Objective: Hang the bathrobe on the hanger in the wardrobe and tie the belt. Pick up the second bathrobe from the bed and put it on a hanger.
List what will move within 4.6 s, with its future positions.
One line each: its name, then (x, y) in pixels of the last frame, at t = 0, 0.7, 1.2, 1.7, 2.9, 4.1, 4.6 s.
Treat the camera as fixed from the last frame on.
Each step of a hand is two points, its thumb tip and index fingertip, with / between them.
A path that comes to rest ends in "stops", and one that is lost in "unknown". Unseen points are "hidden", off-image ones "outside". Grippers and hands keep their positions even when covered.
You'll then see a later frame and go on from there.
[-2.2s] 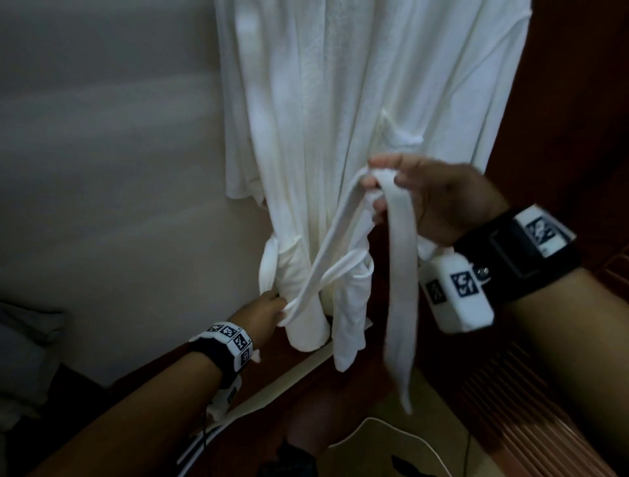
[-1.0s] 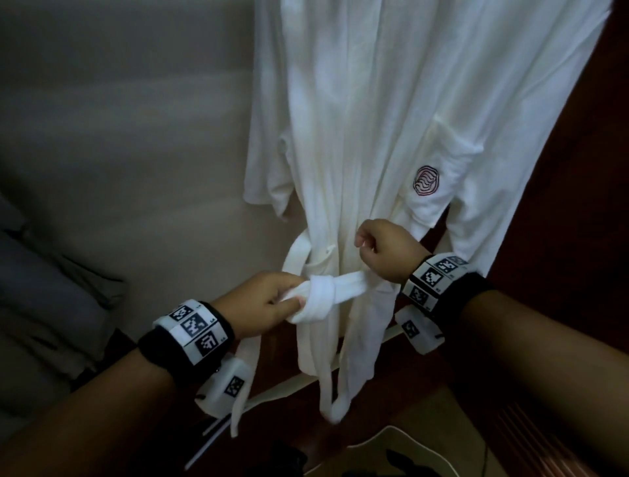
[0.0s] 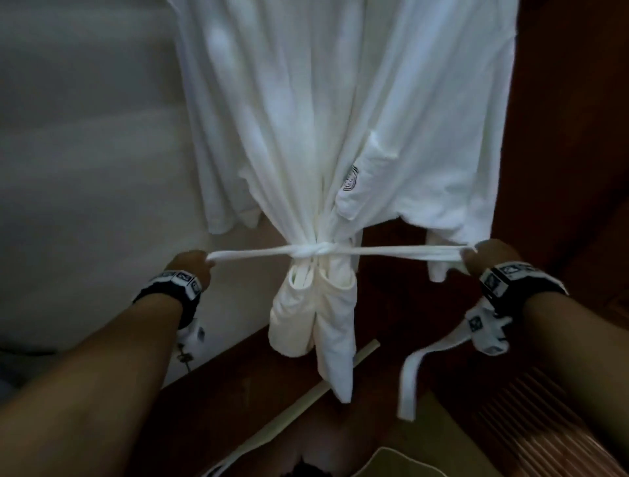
white bathrobe: (329, 148) (339, 150) (336, 103) (389, 93) (421, 120) hidden hidden
white bathrobe belt: (316, 251) (350, 224) (350, 224) (350, 224) (350, 224) hidden hidden
left hand: (209, 260)/(204, 264) outside outside outside outside unknown
right hand: (464, 249)/(474, 262) outside outside outside outside unknown

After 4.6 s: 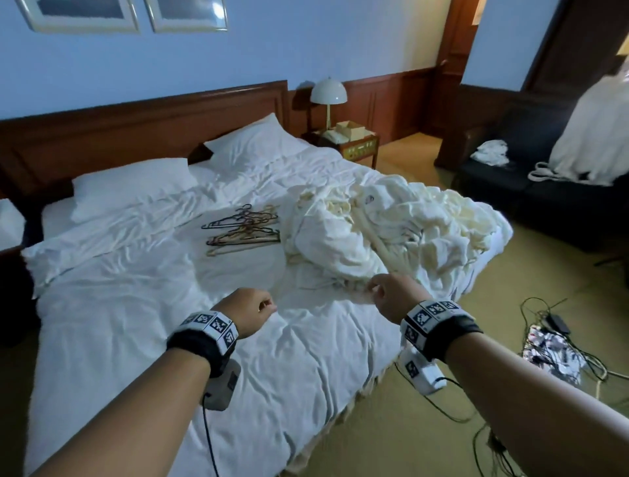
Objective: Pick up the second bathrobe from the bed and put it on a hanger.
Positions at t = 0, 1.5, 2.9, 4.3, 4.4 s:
cream-white bathrobe: (332, 234) (332, 234) (332, 234) (319, 235) (311, 241)
left hand: (274, 306)/(269, 314) (284, 275)/(280, 276) (388, 207)/(382, 198) (332, 228)/(327, 239) (321, 234)/(317, 245)
right hand: (378, 292)/(367, 292) (343, 250)/(347, 238) (422, 186)/(419, 185) (344, 235)/(324, 218) (342, 237)/(321, 217)

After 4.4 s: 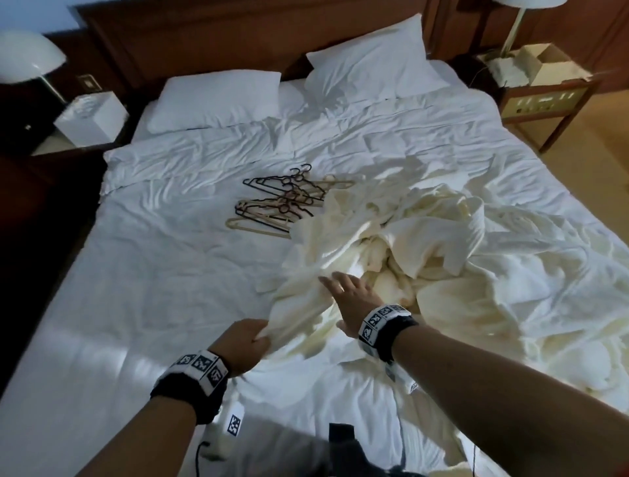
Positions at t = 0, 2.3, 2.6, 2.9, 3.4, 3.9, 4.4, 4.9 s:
cream-white bathrobe: (314, 285) (300, 302) (306, 309) (307, 312) (303, 303) (269, 291) (330, 290) (399, 349)
dark red plastic hanger: (277, 209) (277, 209) (274, 211) (272, 208) (258, 193) (238, 223) (290, 205) (475, 258)
left hand: (269, 338)/(275, 335) (217, 272)/(221, 258) (222, 273)/(225, 257) (226, 272)/(228, 255) (218, 258)/(218, 254) (205, 239)/(215, 221) (279, 267)/(286, 256) (442, 316)/(415, 345)
right hand: (340, 323)/(323, 275) (298, 234)/(303, 234) (294, 224)/(302, 224) (291, 223)/(297, 223) (263, 196)/(258, 188) (237, 254)/(246, 262) (324, 243)/(330, 260) (414, 371)/(445, 316)

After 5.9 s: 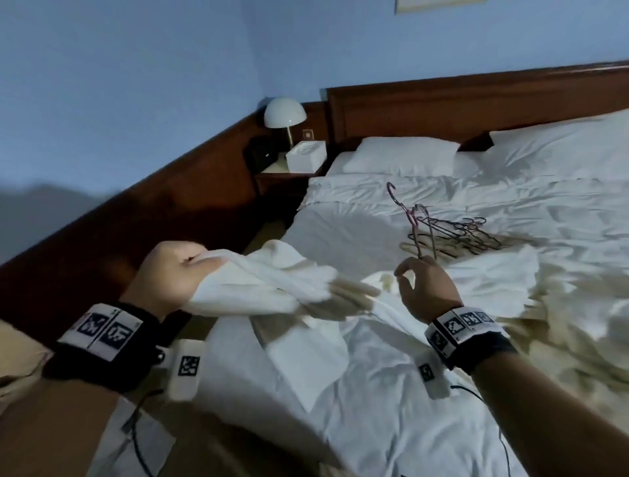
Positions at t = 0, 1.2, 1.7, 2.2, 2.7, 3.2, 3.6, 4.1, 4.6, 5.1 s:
cream-white bathrobe: (324, 300) (455, 277) (438, 274) (461, 259) (456, 269) (457, 243) (458, 264) (425, 306) (428, 297) (438, 296)
dark red plastic hanger: (417, 226) (447, 213) (423, 202) (419, 189) (440, 208) (442, 146) (448, 189) (442, 222) (437, 247) (407, 271)
left hand: (224, 256)/(185, 275) (426, 206)/(420, 216) (378, 215)/(393, 212) (450, 216)/(447, 197) (447, 215)/(445, 215) (413, 167)/(411, 168) (431, 207)/(424, 216) (354, 246)/(354, 251) (374, 238)/(365, 247) (387, 237)/(395, 240)
right hand: (395, 280)/(394, 275) (449, 229)/(478, 244) (447, 209)/(454, 229) (453, 181)/(450, 207) (456, 208)/(467, 225) (461, 177)/(465, 191) (463, 202)/(464, 194) (504, 203)/(495, 206) (485, 219)/(480, 231) (452, 261)/(454, 270)

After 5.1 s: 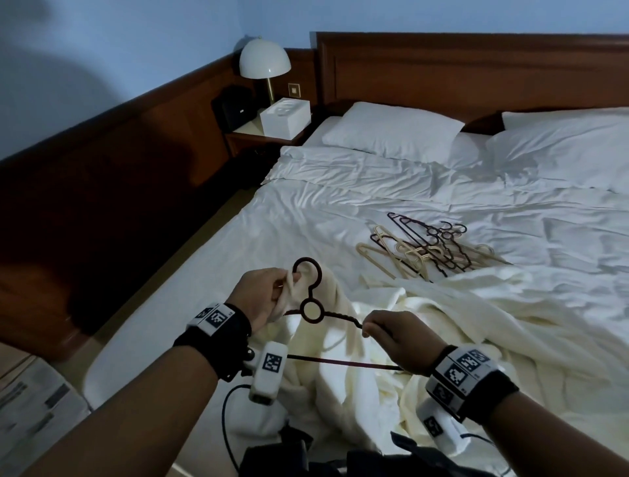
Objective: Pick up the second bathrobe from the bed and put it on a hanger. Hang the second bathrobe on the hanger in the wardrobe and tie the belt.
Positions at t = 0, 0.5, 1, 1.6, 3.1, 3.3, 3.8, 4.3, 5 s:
cream-white bathrobe: (334, 374) (336, 380) (334, 390) (303, 401) (255, 381) (286, 390) (243, 339) hidden hidden
dark red plastic hanger: (313, 322) (307, 333) (306, 334) (303, 350) (290, 318) (311, 282) (246, 220) hidden hidden
left hand: (288, 275)/(298, 279) (318, 286)/(317, 283) (309, 314)/(302, 317) (290, 347)/(290, 331) (191, 313)/(189, 311) (245, 329)/(242, 328) (179, 228)/(161, 240) unknown
right hand: (366, 325)/(367, 338) (361, 329)/(357, 340) (346, 323)/(353, 345) (332, 307)/(329, 297) (297, 307)/(333, 315) (309, 296)/(351, 300) (261, 238)/(301, 241) unknown

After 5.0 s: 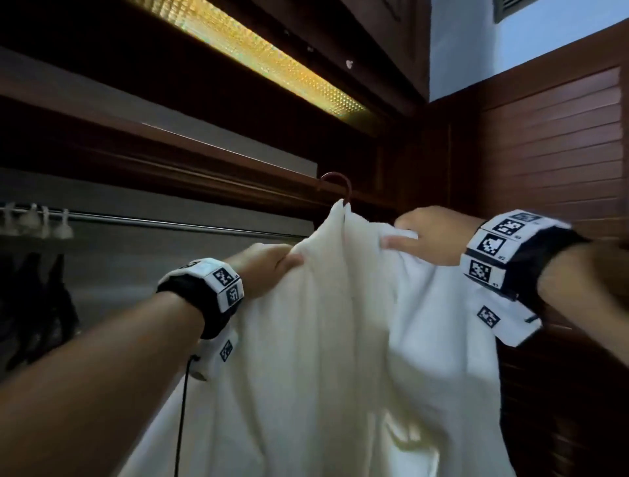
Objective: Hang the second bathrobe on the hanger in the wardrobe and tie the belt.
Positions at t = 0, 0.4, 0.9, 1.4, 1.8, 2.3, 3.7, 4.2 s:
cream-white bathrobe: (344, 364) (286, 313) (277, 296) (285, 307) (282, 305) (275, 306) (268, 326) (270, 344)
dark red plastic hanger: (344, 202) (284, 241) (277, 232) (282, 245) (275, 256) (270, 258) (277, 267) (277, 267)
left hand: (300, 256)/(283, 270) (260, 263)/(251, 273) (254, 248)/(253, 251) (281, 262)/(276, 258) (274, 256)/(270, 261) (265, 253)/(259, 258) (241, 282)/(227, 273) (218, 393)/(212, 369)
right hand: (379, 239)/(413, 248) (296, 261)/(313, 272) (289, 240)/(300, 252) (292, 262)/(296, 262) (288, 259)/(290, 262) (282, 260)/(289, 258) (294, 279)/(303, 265) (319, 392)/(335, 374)

